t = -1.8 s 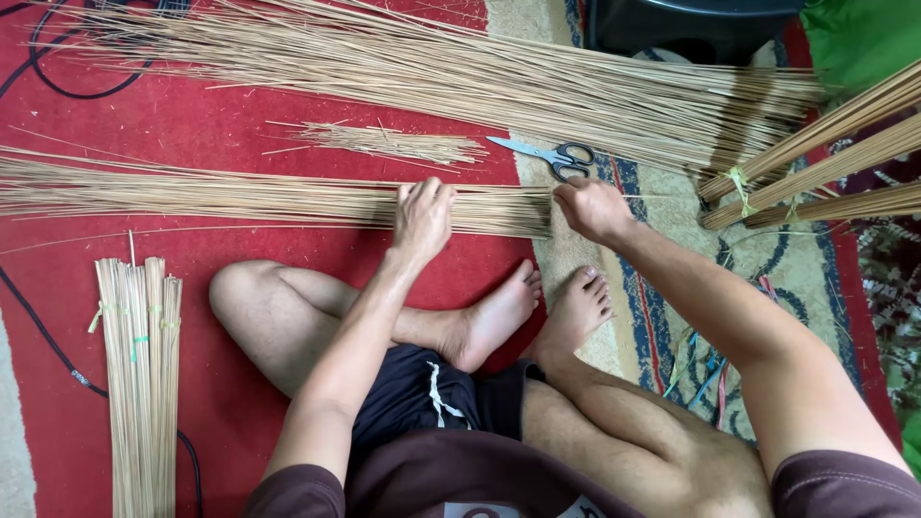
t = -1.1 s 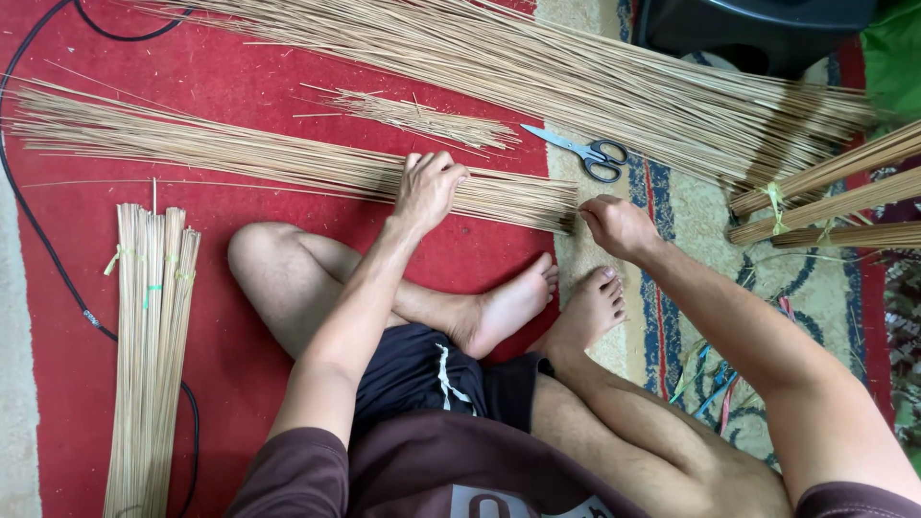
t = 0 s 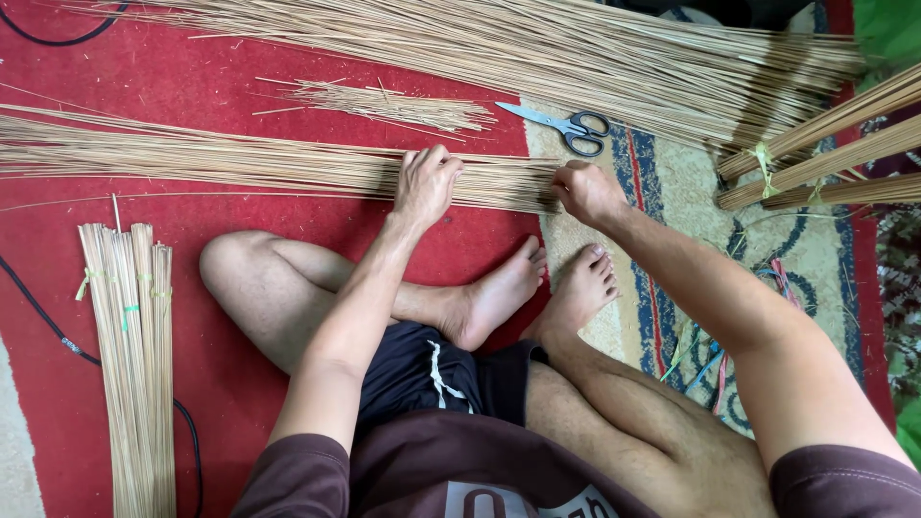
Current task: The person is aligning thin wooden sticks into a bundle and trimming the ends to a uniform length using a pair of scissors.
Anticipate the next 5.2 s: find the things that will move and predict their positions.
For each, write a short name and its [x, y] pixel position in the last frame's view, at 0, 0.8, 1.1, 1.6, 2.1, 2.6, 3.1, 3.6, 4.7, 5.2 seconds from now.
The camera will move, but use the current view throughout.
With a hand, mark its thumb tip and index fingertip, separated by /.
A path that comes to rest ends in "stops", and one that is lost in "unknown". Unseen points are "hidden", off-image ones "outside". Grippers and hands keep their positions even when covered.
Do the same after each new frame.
a few long thin sticks held together: hidden hidden hidden hidden hidden [339, 191] [340, 198] [360, 187] [481, 186] [550, 208]
left hand: [458, 171]/[458, 171] [452, 181]/[453, 180] [458, 175]/[457, 170] [468, 179]/[475, 166] [481, 175]/[488, 167] [471, 165]/[476, 173] [482, 164]/[488, 174] [506, 182]/[510, 185] [473, 186]/[471, 189] [469, 186]/[471, 181]
right hand: [553, 190]/[558, 186] [552, 195]/[558, 191] [558, 193]/[565, 188] [577, 200]/[581, 195] [590, 191]/[594, 184] [601, 135]/[613, 127] [607, 129]/[625, 119] [537, 197]/[530, 194] [572, 222]/[571, 222] [585, 224]/[587, 227]

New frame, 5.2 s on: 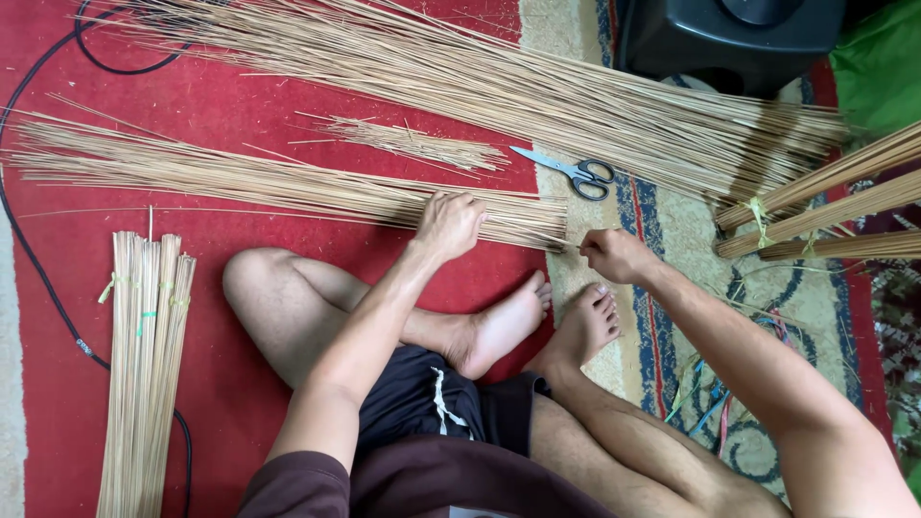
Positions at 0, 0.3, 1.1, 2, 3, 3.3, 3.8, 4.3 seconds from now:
black-handled scissors: [568, 170] [568, 170] [568, 170] [568, 170] [569, 172] [572, 177] [560, 174] [509, 189]
a few long thin sticks held together: [554, 240] [598, 272] [577, 282] [576, 297] [548, 303] [538, 304] [553, 320] [553, 320]
left hand: [478, 218]/[480, 213] [527, 247]/[528, 243] [477, 222]/[478, 219] [409, 177]/[420, 166] [421, 179]/[424, 172] [442, 195]/[445, 185] stops
right hand: [587, 257]/[588, 260] [548, 261]/[546, 265] [541, 255]/[532, 264] [536, 264]/[529, 275] [595, 189]/[604, 179] [598, 201]/[607, 182] [577, 202]/[591, 181] [513, 218]/[540, 210]

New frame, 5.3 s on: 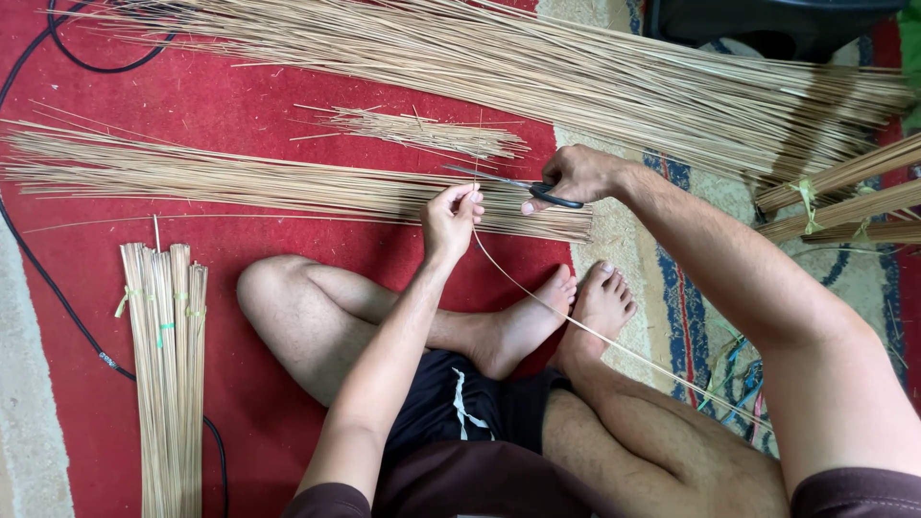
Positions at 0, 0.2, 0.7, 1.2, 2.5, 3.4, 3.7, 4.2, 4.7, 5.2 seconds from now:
black-handled scissors: [524, 186] [524, 185] [520, 185] [518, 187] [590, 161] [612, 169] stops
a few long thin sticks held together: [578, 325] [580, 325] [580, 328] [578, 329] [609, 325] [607, 280] [581, 273] [501, 211] [409, 187] hidden
left hand: [470, 195]/[477, 183] [471, 194]/[476, 182] [477, 193]/[482, 184] [476, 194]/[480, 182] [465, 183]/[465, 181] [398, 159]/[401, 152] [476, 189]/[490, 179] [488, 196]/[501, 187] [434, 185]/[440, 171] [426, 190]/[435, 184]
right hand: [529, 214]/[562, 203] [530, 211]/[562, 201] [528, 204]/[557, 204] [526, 206]/[556, 202] [615, 184]/[619, 168] [515, 218]/[509, 231] [499, 211]/[497, 229] [515, 216]/[514, 235] [532, 216]/[527, 229] [552, 223]/[548, 233]

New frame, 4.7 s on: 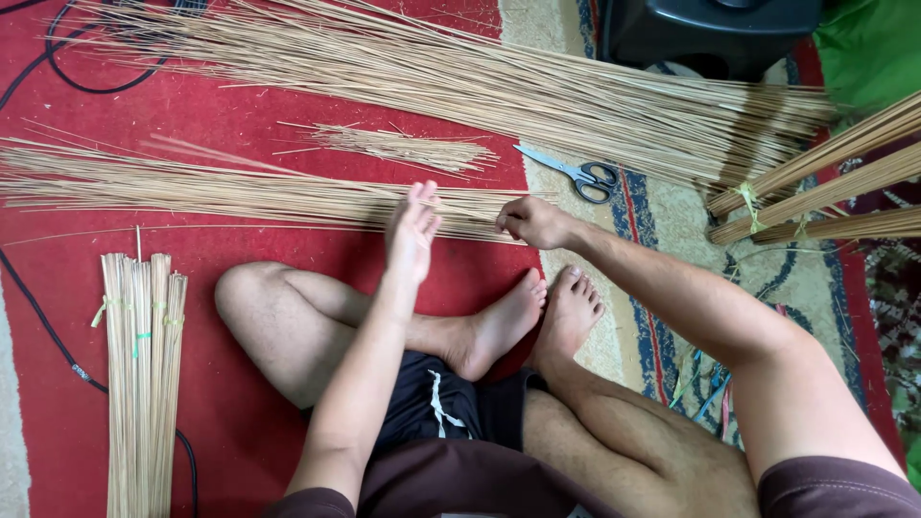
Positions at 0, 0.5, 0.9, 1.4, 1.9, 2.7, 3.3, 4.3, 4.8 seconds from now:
long untied bundle of thin sticks: [273, 196] [273, 196] [273, 196] [273, 196] [273, 196] [273, 196] [273, 196] [274, 213] [276, 215]
left hand: [410, 197]/[415, 184] [403, 202]/[412, 197] [490, 231]/[493, 210] [429, 221]/[431, 220] [453, 221]/[457, 221] [451, 207]/[455, 207] [447, 226]/[450, 209] [417, 228]/[400, 195] [419, 250]/[388, 197]
right hand: [504, 222]/[501, 235] [524, 229]/[521, 239] [492, 233]/[492, 240] [538, 225]/[540, 230] [528, 225]/[531, 231] [549, 218]/[545, 215] [571, 216]/[571, 212] [531, 225]/[544, 196] [530, 275]/[525, 204]

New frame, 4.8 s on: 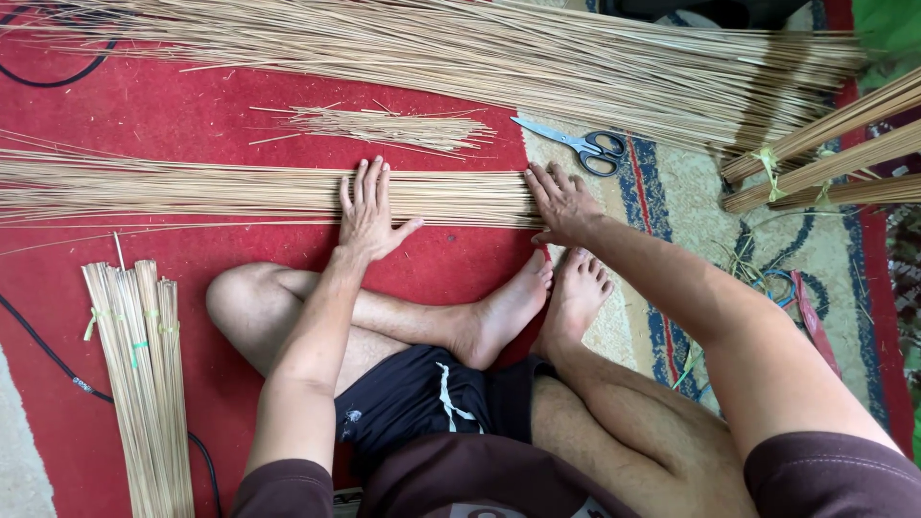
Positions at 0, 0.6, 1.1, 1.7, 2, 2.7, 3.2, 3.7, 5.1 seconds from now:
long untied bundle of thin sticks: [266, 191] [268, 197] [274, 206] [284, 204] stops
left hand: [420, 222]/[385, 168] [399, 228]/[382, 180] [398, 226]/[387, 192] [483, 231]/[484, 195] [477, 229]/[483, 192] stops
right hand: [536, 245]/[530, 171] [541, 227]/[533, 179] [549, 218]/[532, 186] [550, 246]/[536, 191] [592, 180]/[592, 184] [600, 151]/[588, 180] [579, 160]/[578, 188] [589, 172]/[590, 198] [583, 168]/[579, 188]

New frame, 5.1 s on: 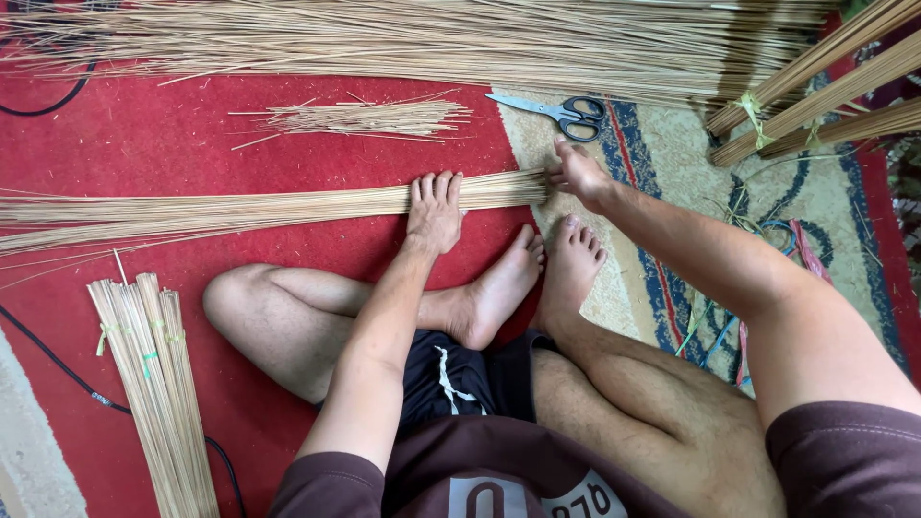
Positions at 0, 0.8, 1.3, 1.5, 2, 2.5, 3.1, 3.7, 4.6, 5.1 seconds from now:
right hand: [560, 139]/[560, 160] [544, 156]/[560, 162] [539, 182]/[540, 178] [540, 182]/[541, 178] [546, 180]/[549, 174] [566, 131]/[573, 145] [568, 123]/[573, 147] [553, 133]/[562, 152] [546, 131]/[561, 153] [552, 121]/[565, 147]

